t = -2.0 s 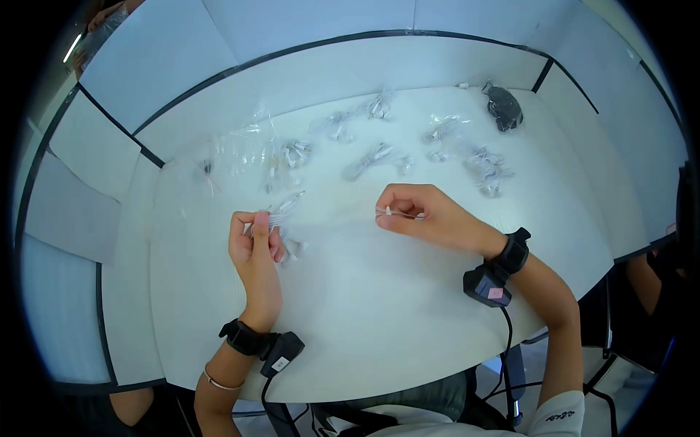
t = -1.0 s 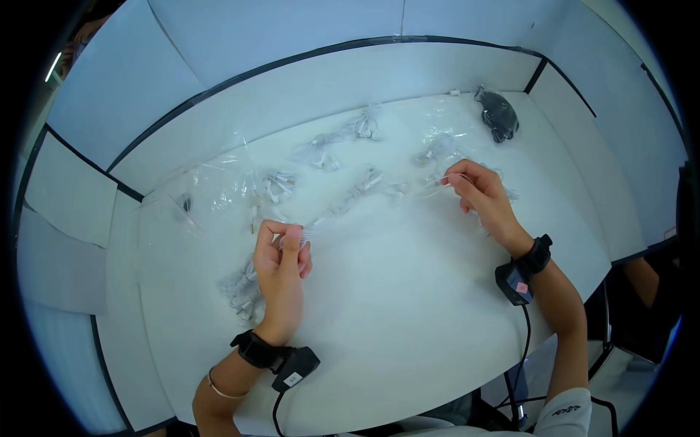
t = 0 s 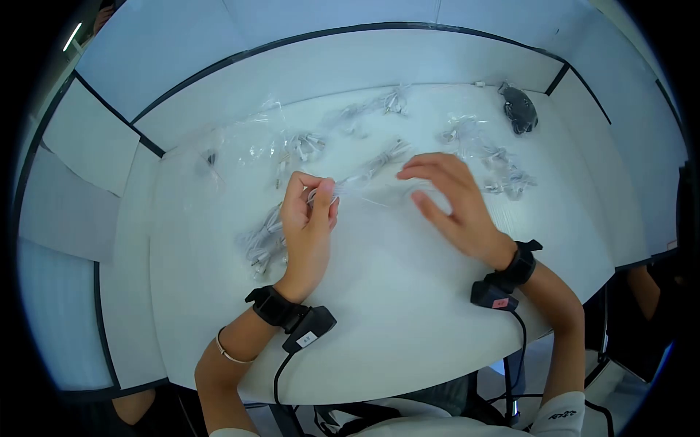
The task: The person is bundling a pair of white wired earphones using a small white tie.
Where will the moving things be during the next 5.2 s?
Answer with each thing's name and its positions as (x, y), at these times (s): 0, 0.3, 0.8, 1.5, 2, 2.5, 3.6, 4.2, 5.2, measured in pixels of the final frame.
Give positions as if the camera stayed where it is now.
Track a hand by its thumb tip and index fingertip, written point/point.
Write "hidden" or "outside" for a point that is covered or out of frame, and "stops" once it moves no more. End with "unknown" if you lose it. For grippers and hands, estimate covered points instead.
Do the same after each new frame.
white wired earphones: (338, 188) (342, 191) (349, 193) (368, 208) (385, 224) (379, 218) (380, 216) (388, 224) (390, 222)
left hand: (328, 177)/(326, 191) (332, 179)/(330, 191) (339, 183)/(334, 196) (360, 196)/(357, 206) (377, 215)/(372, 220) (361, 206)/(358, 214) (373, 209)/(369, 216) (381, 221)/(380, 217) (383, 223)/(380, 219)
right hand: (420, 197)/(411, 178) (374, 213)/(375, 208) (380, 207)/(379, 207) (396, 202)/(399, 197) (398, 195)/(399, 195) (389, 214)/(381, 216) (397, 206)/(403, 212) (393, 193)/(400, 208) (394, 191)/(396, 212)

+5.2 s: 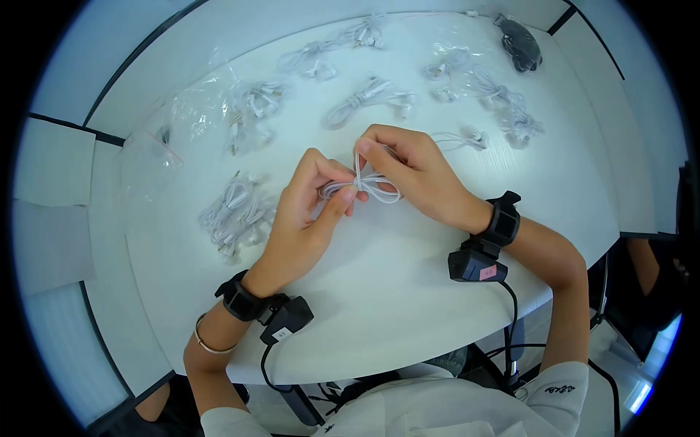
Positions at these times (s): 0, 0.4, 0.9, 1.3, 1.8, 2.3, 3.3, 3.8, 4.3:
white wired earphones: (360, 185) (357, 181) (338, 167) (319, 152) (338, 161) (320, 154) (302, 145) (320, 152) (349, 173)
left hand: (350, 188)/(346, 182) (351, 186)/(354, 165) (329, 166)/(326, 159) (304, 158)/(302, 154) (325, 166)/(322, 165) (308, 157)/(309, 153) (287, 152)/(297, 134) (300, 152)/(314, 137) (338, 171)/(351, 164)
right hand: (362, 146)/(367, 170) (364, 145)/(368, 168) (369, 155)/(369, 147) (370, 164)/(377, 166) (393, 119)/(387, 130) (388, 140)/(390, 147) (377, 170)/(384, 171) (377, 144)/(380, 146) (387, 119)/(387, 137)

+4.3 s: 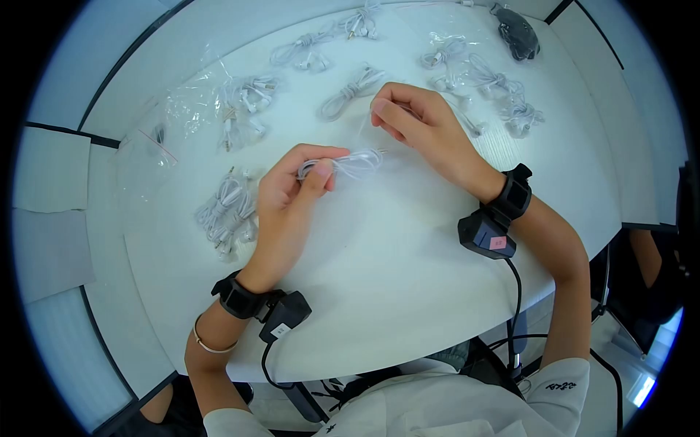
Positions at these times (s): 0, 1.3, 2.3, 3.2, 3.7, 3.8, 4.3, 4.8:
white wired earphones: (341, 165) (340, 162) (334, 161) (341, 168) (318, 150) (318, 150) (345, 164) (354, 172)
left hand: (330, 163)/(343, 156) (333, 166)/(341, 151) (325, 157)/(338, 152) (325, 162)/(332, 162) (298, 143)/(320, 142) (297, 143)/(320, 143) (322, 153)/(345, 159) (340, 162)/(356, 166)
right hand: (379, 109)/(381, 127) (369, 170)/(376, 143) (365, 165)/(365, 142) (384, 184)/(389, 182) (388, 194)/(365, 180) (386, 189)/(363, 174) (371, 146)/(365, 135) (367, 142)/(364, 135)

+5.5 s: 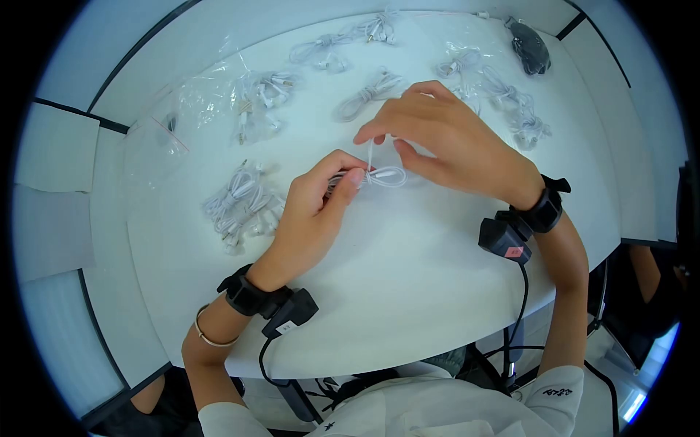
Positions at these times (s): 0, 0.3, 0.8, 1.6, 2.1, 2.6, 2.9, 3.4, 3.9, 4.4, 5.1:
white wired earphones: (370, 177) (368, 176) (382, 183) (368, 179) (355, 164) (362, 173) (366, 175) (357, 166) (368, 171) (366, 183) (369, 175)
left hand: (359, 172)/(363, 176) (356, 176)/(360, 175) (364, 188)/(368, 187) (357, 169)/(355, 178) (339, 150)/(338, 161) (347, 159)/(346, 164) (354, 157)/(353, 155) (343, 155)/(340, 157) (352, 160)/(348, 168) (364, 176)/(362, 176) (360, 167)/(370, 165)
right hand: (406, 142)/(372, 140) (396, 165)/(394, 154) (389, 168)/(402, 164) (376, 149)/(369, 137) (375, 176)/(361, 155) (377, 180)/(378, 163) (378, 184)/(372, 164) (365, 180)/(363, 156) (380, 184)/(375, 167) (359, 178)/(370, 159) (371, 151)/(375, 152)

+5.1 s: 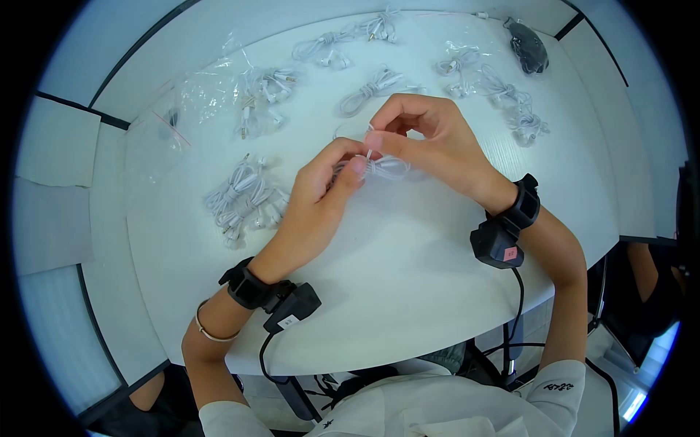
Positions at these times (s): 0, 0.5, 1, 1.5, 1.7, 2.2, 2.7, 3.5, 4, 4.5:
white wired earphones: (372, 168) (352, 153) (348, 156) (352, 146) (348, 144) (347, 156) (337, 144) (338, 145) (361, 164) (360, 164)
left hand: (362, 160)/(372, 160) (342, 150)/(350, 157) (329, 143)/(350, 151) (337, 142)/(344, 154) (329, 139)/(338, 149) (344, 152)/(347, 153) (330, 150)/(335, 151) (328, 150)/(334, 148) (351, 163)/(354, 165) (345, 154)/(335, 144)
right hand: (374, 144)/(378, 145) (372, 171)/(377, 159) (370, 186)/(362, 183) (371, 190)/(367, 187) (373, 194)/(366, 189) (373, 224)/(356, 211) (406, 215)/(402, 234) (383, 156)/(372, 121) (366, 182)/(353, 156) (365, 181)/(362, 156)

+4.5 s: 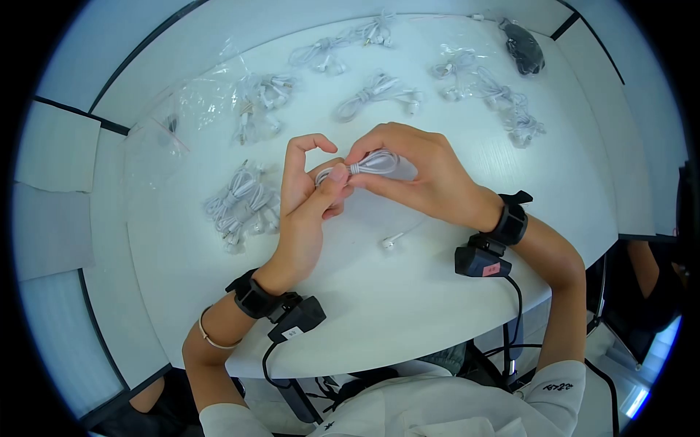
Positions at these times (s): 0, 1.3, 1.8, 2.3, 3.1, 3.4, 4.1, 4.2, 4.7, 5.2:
white wired earphones: (357, 168) (362, 167) (362, 161) (340, 154) (353, 185) (356, 184) (349, 172) (350, 169) (356, 155) (361, 153)
left hand: (342, 158)/(332, 149) (348, 165)/(362, 175) (350, 157)/(351, 193) (321, 143)/(327, 180) (331, 150)/(333, 210) (341, 142)/(342, 203) (318, 130)/(366, 173) (326, 135)/(372, 171) (347, 145)/(364, 174) (351, 146)/(357, 178)
right hand: (362, 185)/(359, 160) (369, 183)/(362, 163) (364, 177)/(362, 135) (364, 176)/(364, 172) (370, 187)/(354, 168) (368, 183)/(349, 164) (361, 186)/(351, 168) (360, 179)/(355, 167) (363, 167)/(379, 163) (367, 164)/(386, 156)

